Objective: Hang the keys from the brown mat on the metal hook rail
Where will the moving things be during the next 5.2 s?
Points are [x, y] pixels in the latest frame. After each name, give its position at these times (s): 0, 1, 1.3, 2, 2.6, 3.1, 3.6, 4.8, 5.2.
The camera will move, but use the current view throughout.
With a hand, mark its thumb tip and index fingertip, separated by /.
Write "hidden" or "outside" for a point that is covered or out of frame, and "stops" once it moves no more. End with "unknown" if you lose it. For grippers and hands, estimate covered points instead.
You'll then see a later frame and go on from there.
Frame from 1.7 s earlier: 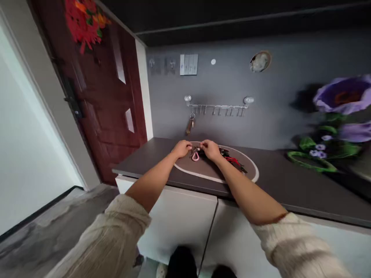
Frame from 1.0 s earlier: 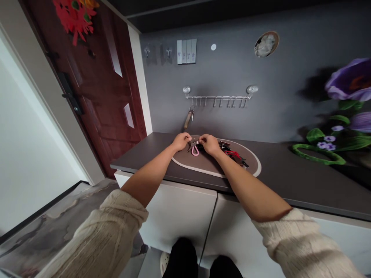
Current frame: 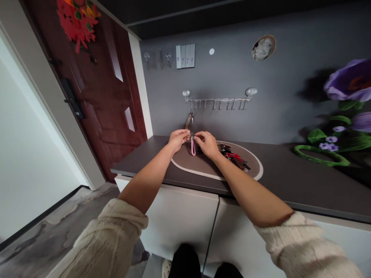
keys with pink loop strap: [192, 146] [196, 145] [200, 140] [198, 117] [197, 121] stops
left hand: [190, 132]/[190, 132] [193, 131]/[193, 131] [189, 129]/[189, 132] [191, 132]/[191, 136] [190, 132]/[191, 136] [191, 135]/[192, 137] [192, 141]/[192, 140] [200, 144]/[201, 145] [201, 140]/[202, 141]
right hand: [196, 137]/[194, 137] [200, 135]/[196, 136] [202, 130]/[199, 132] [201, 107]/[199, 108] [200, 111]/[198, 113] [201, 114]/[199, 115] [207, 123]/[205, 123] [208, 144]/[205, 143] [207, 142]/[204, 141]

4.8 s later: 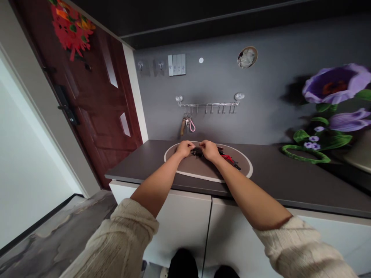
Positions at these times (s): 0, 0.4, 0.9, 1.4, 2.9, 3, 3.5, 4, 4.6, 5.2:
black-headed key: [195, 152] [194, 150] [196, 142] [197, 140] [194, 116] [194, 116] [193, 117] stops
left hand: [194, 147]/[195, 148] [194, 143]/[195, 143] [195, 138]/[196, 139] [196, 137]/[196, 138] [188, 133]/[188, 134] [188, 133]/[188, 134] [188, 133]/[188, 134] [188, 134]/[189, 135] [196, 146]/[195, 145] [196, 152]/[197, 153]
right hand: [202, 146]/[198, 145] [200, 144]/[198, 143] [199, 141]/[196, 141] [199, 139]/[198, 140] [197, 113]/[194, 113] [196, 113]/[194, 113] [195, 114]/[194, 115] [197, 116]/[196, 118] [203, 136]/[201, 136] [202, 150]/[199, 150]

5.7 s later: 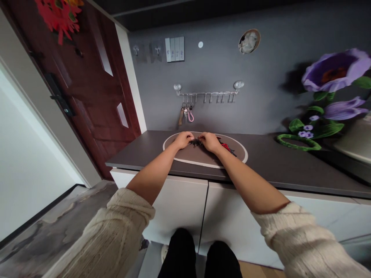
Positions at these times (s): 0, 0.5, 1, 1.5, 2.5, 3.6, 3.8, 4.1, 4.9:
black-headed key: [195, 143] [195, 139] [196, 136] [197, 133] [197, 106] [197, 108] stops
left hand: [193, 138]/[194, 140] [193, 133]/[194, 135] [195, 132]/[195, 133] [195, 129]/[195, 130] [194, 133]/[195, 136] [194, 134]/[195, 136] [195, 134]/[196, 136] [198, 137]/[199, 136] [200, 144]/[202, 143]
right hand: [200, 139]/[197, 139] [199, 137]/[197, 138] [199, 133]/[198, 134] [200, 129]/[200, 131] [201, 103]/[199, 103] [201, 107]/[200, 107] [203, 110]/[201, 109] [204, 118]/[202, 119] [207, 140]/[203, 141]

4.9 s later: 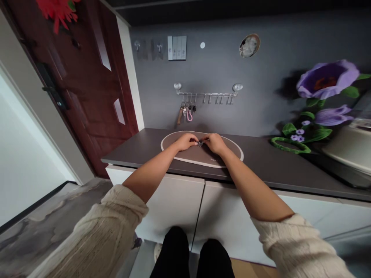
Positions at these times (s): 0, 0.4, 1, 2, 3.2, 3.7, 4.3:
slim silver keys on ring: [199, 144] [199, 143] [199, 136] [202, 127] [205, 108] stops
left hand: [197, 144]/[200, 143] [197, 141]/[197, 142] [198, 133]/[197, 133] [195, 128]/[194, 132] [199, 132]/[199, 136] stops
right hand: [205, 140]/[201, 140] [204, 141]/[200, 141] [200, 134]/[198, 134] [205, 125]/[203, 128] [207, 106]/[207, 104] [207, 108]/[207, 108] [210, 111]/[209, 111]

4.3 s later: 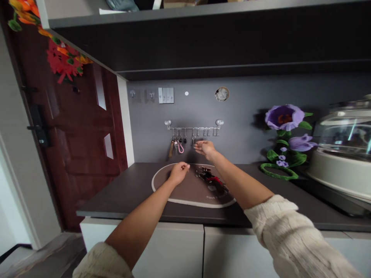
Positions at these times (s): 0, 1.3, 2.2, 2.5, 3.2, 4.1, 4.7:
bunch of silver keys: [199, 172] [199, 173] [198, 168] [197, 169] [201, 168] [199, 141] [198, 143]
left hand: [189, 165]/[189, 169] [195, 169]/[196, 171] [196, 160]/[196, 161] [198, 161]/[197, 161] [193, 160]/[194, 163] [193, 162]/[195, 168] [194, 162]/[195, 168]
right hand: [198, 143]/[197, 143] [203, 169]/[202, 167] [201, 165]/[199, 164] [200, 164]/[199, 164] [203, 161]/[203, 163] [201, 136]/[200, 135] [200, 137]/[199, 138]

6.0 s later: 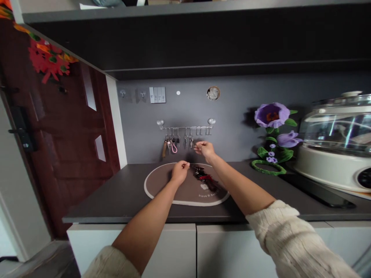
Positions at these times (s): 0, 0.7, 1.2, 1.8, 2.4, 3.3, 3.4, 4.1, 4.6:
keys with red strap: [205, 177] [205, 177] [205, 177] [206, 179] [202, 176] [189, 169] [187, 168] [187, 170] [189, 167]
left hand: [189, 163]/[190, 166] [197, 174]/[198, 173] [201, 177]/[202, 175] [201, 172]/[202, 174] [199, 165]/[199, 166] [189, 154]/[188, 155] [187, 153]/[187, 154] [186, 154]/[186, 154] [184, 154]/[184, 155]
right hand: [197, 144]/[197, 144] [204, 164]/[204, 163] [204, 170]/[204, 170] [205, 169]/[204, 169] [204, 169]/[203, 168] [197, 170]/[196, 170] [196, 169]/[195, 169] [193, 173]/[191, 172] [198, 165]/[197, 165]

